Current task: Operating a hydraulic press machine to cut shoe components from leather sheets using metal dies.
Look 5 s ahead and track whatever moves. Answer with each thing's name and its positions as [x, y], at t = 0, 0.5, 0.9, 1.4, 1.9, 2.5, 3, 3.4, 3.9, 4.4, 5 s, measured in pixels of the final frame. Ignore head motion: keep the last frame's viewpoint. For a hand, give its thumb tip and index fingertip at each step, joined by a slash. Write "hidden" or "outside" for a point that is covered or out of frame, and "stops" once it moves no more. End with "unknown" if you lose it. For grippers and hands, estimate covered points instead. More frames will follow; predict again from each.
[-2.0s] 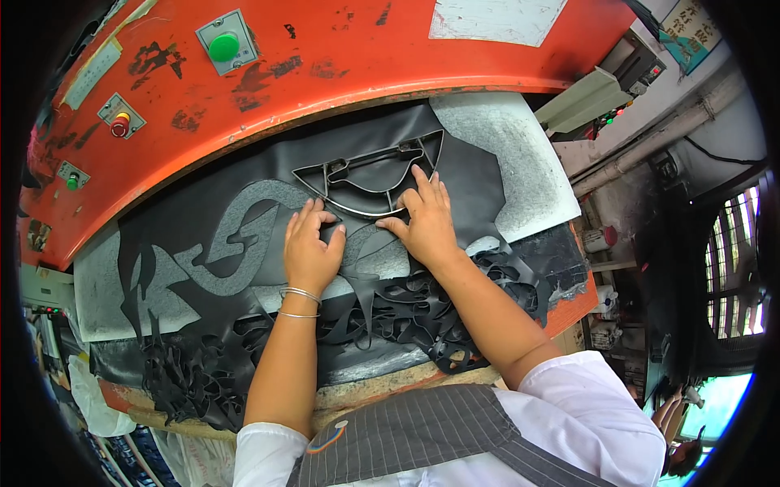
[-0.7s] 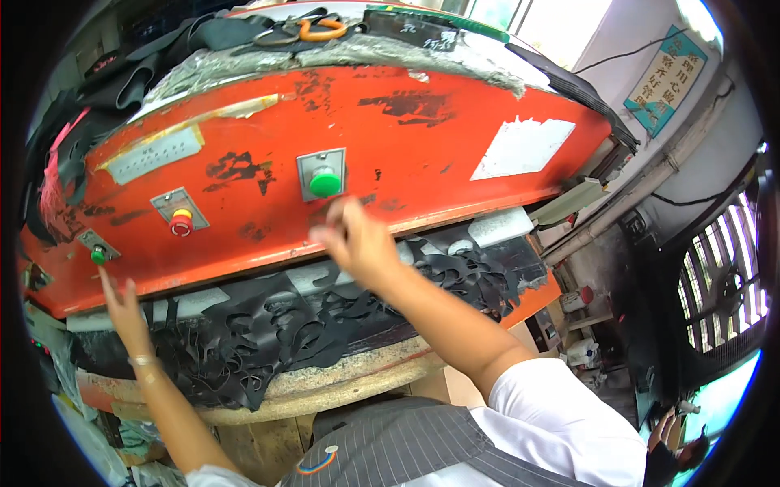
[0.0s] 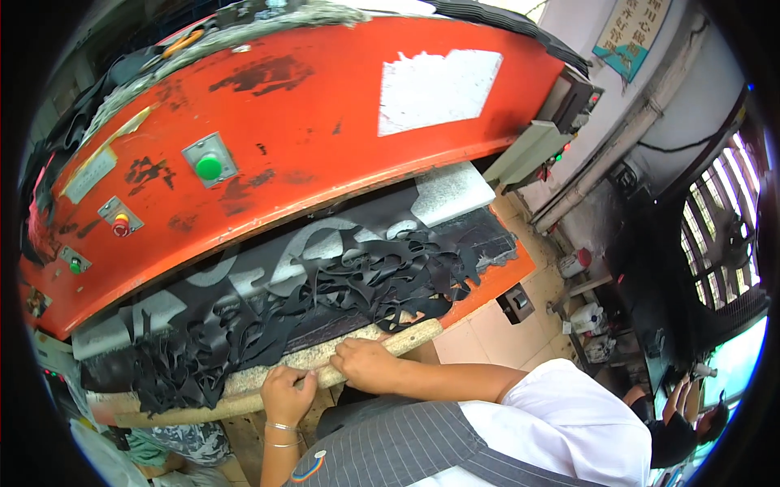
large crescent-shaped metal die: hidden [314, 213] [320, 207] [431, 206] [396, 337] [354, 443] [359, 365] [343, 347] [366, 339] stops
medium U-shaped metal die: [282, 17] [282, 17] [282, 17] [282, 17] [282, 17] [282, 17] [282, 17] [282, 17] [291, 5] [319, 46] [381, 217]
curved cut black leather piece: hidden hidden hidden [430, 241] [376, 388] outside hidden hidden hidden hidden hidden
sliding press table with wooden handle: [299, 304] [319, 279] stops
left hand: [310, 375]/[304, 378] [315, 264]/[305, 252] [319, 271]/[306, 256] [404, 289]/[370, 262] [369, 394]/[380, 388] outside outside outside/[237, 485] [300, 286]/[300, 280] [349, 232]/[347, 219] [353, 235]/[349, 209]
right hand: [350, 377]/[342, 364] [318, 250]/[317, 227] [327, 234]/[329, 220] [448, 261]/[444, 236] [464, 391]/[448, 375] outside/[392, 471] [359, 414]/[351, 387] [348, 389]/[341, 364] [304, 15]/outside [322, 53]/[332, 47] [389, 242]/[399, 229]

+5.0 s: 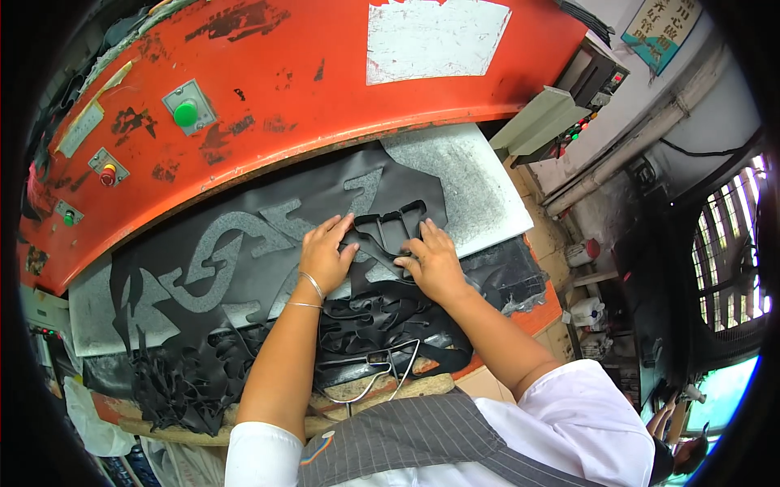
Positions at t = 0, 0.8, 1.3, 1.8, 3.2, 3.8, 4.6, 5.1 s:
medium U-shaped metal die: [390, 235] [386, 244] [399, 231] [396, 229] [393, 238] [393, 238] [393, 238] [398, 185]
sliding press table with wooden handle: [323, 304] [323, 304] [323, 304] [323, 304] [323, 304] [323, 304] [307, 282] [318, 305]
left hand: [353, 247]/[349, 214] [353, 245]/[325, 197] [351, 245]/[341, 200] [352, 244]/[357, 207] [189, 274]/[171, 249] [133, 337]/[126, 326] [271, 382]/[265, 387] [354, 259]/[352, 231]
right hand: [398, 261]/[411, 246] [368, 234]/[374, 210] [431, 220]/[431, 200] [420, 241]/[421, 211] [396, 293]/[414, 254] [267, 304]/[290, 274] [375, 345]/[386, 302] [394, 211]/[403, 178]

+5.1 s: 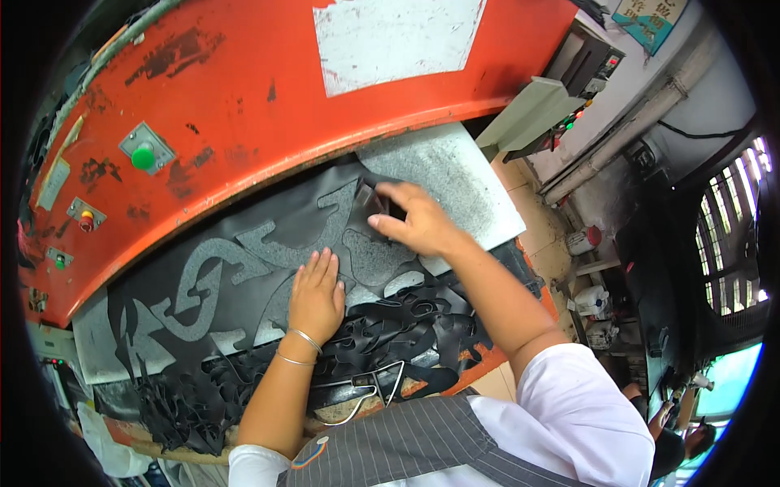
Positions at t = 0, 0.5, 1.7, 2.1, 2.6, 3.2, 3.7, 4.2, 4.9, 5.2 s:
medium U-shaped metal die: [372, 207] [388, 212] hidden hidden [400, 238] [454, 155] [219, 325] [233, 315] [235, 345] [240, 314]
sliding press table with wooden handle: [317, 317] [317, 317] [317, 317] [300, 327] [282, 327] [274, 347] stops
left hand: [338, 286]/[333, 258] [354, 231]/[341, 191] [87, 361]/[70, 347] [295, 455]/[294, 451] [312, 455]/[311, 455] [240, 341]/[234, 323] [244, 344]/[207, 310] [243, 339]/[210, 305] [230, 342]/[211, 312] [233, 346]/[218, 318]
right hand: [373, 233]/[380, 195] [394, 251]/[419, 189] [150, 302]/[148, 268] [323, 387]/[319, 356] [404, 262]/[416, 203] [449, 158]/[446, 151] [270, 346]/[232, 293] [281, 334]/[264, 286] [252, 307]/[253, 301] [269, 296]/[278, 289]

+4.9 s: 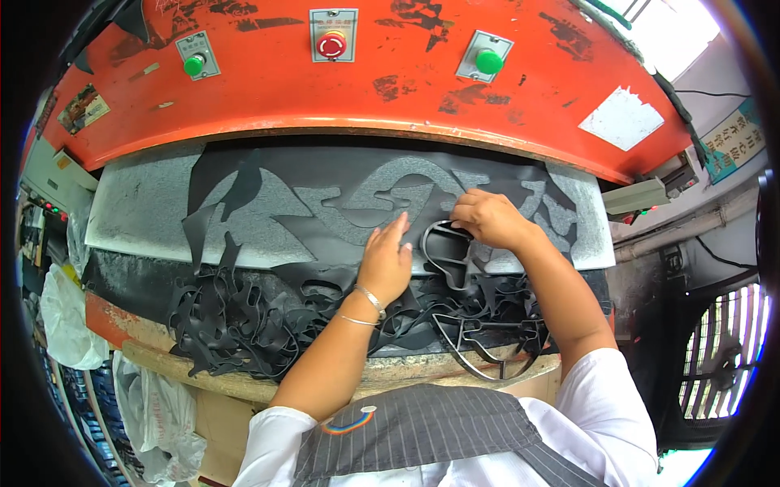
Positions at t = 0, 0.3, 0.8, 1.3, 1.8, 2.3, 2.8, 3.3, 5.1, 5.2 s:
medium U-shaped metal die: [448, 252] [454, 226] [440, 225] [437, 240] [447, 225] [398, 348] [501, 123] outside hidden hidden
left hand: [408, 248]/[403, 212] [406, 254]/[404, 221] [408, 248]/[399, 213] [404, 249]/[400, 225] [400, 238]/[399, 206] [364, 244]/[374, 227] [301, 396]/[296, 396] [296, 397]/[293, 393] [404, 269]/[403, 244] [388, 257]/[382, 233]
right hand: [459, 225]/[460, 221] [475, 223]/[479, 222] [459, 219]/[466, 213] [460, 226]/[463, 223] [475, 231]/[470, 222] [422, 334]/[403, 322] [553, 135]/[533, 98] outside [444, 256]/[443, 223] [451, 260]/[460, 216]

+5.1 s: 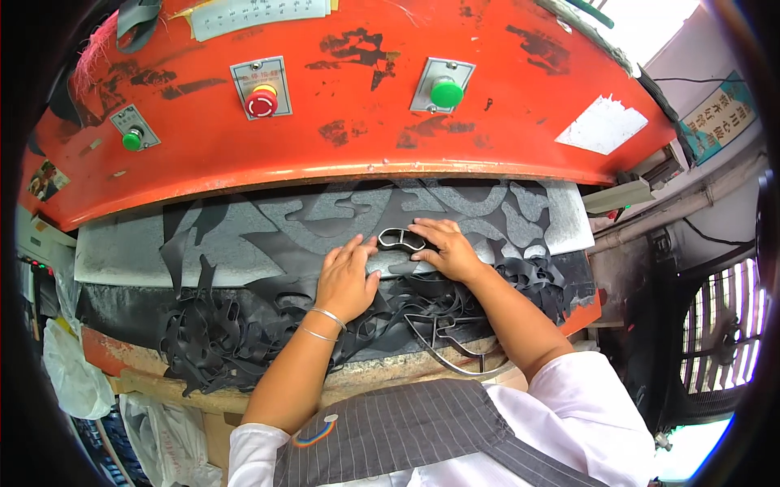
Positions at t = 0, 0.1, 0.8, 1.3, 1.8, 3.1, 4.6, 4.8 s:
small kidney-shaped metal die: [401, 240] [404, 241] [404, 241] [404, 241] [426, 200] hidden [403, 214] [403, 211]
sliding press table with wooden handle: [341, 286] [341, 286] [340, 311] [344, 287] [344, 279] stops
left hand: [374, 276]/[371, 252] [356, 266]/[348, 244] [341, 376]/[334, 375] [375, 385]/[365, 381] [379, 275]/[369, 243] [256, 302]/[255, 300] [380, 241]/[368, 200] [378, 240]/[366, 199]
right hand: [414, 260]/[409, 227] [420, 262]/[423, 219] [403, 395]/[403, 360] [405, 396]/[397, 376] [419, 224]/[417, 199] [410, 339]/[419, 312] [410, 228]/[405, 199] [415, 229]/[409, 196]

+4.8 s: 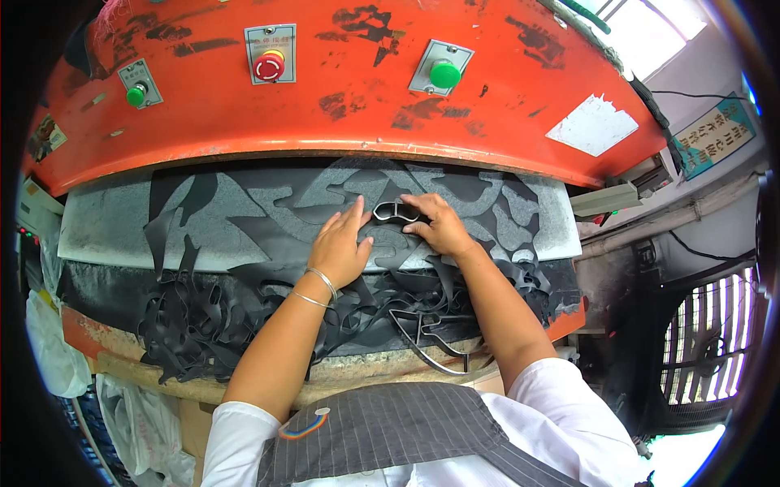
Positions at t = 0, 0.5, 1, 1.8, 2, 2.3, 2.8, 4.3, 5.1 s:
small kidney-shaped metal die: [396, 212] [398, 216] [398, 216] [399, 215] [416, 206] [285, 231] [270, 239] [274, 243] [175, 258]
sliding press table with wooden handle: [323, 274] [323, 274] [323, 274] [301, 273] [293, 263] stops
left hand: [368, 240]/[359, 197] [234, 176]/[236, 166] [262, 313]/[258, 319] [339, 391]/[327, 390] [280, 300]/[277, 277] [268, 269]/[255, 231] [226, 246]/[223, 223] [209, 371]/[207, 366] [181, 287]/[167, 266]
right hand: [406, 232]/[403, 197] [424, 210]/[444, 169] [450, 164]/[481, 167] [399, 231]/[414, 202] [409, 214]/[425, 203] [292, 243]/[308, 221] [290, 236]/[321, 200] [265, 252]/[293, 225] [187, 246]/[166, 241]

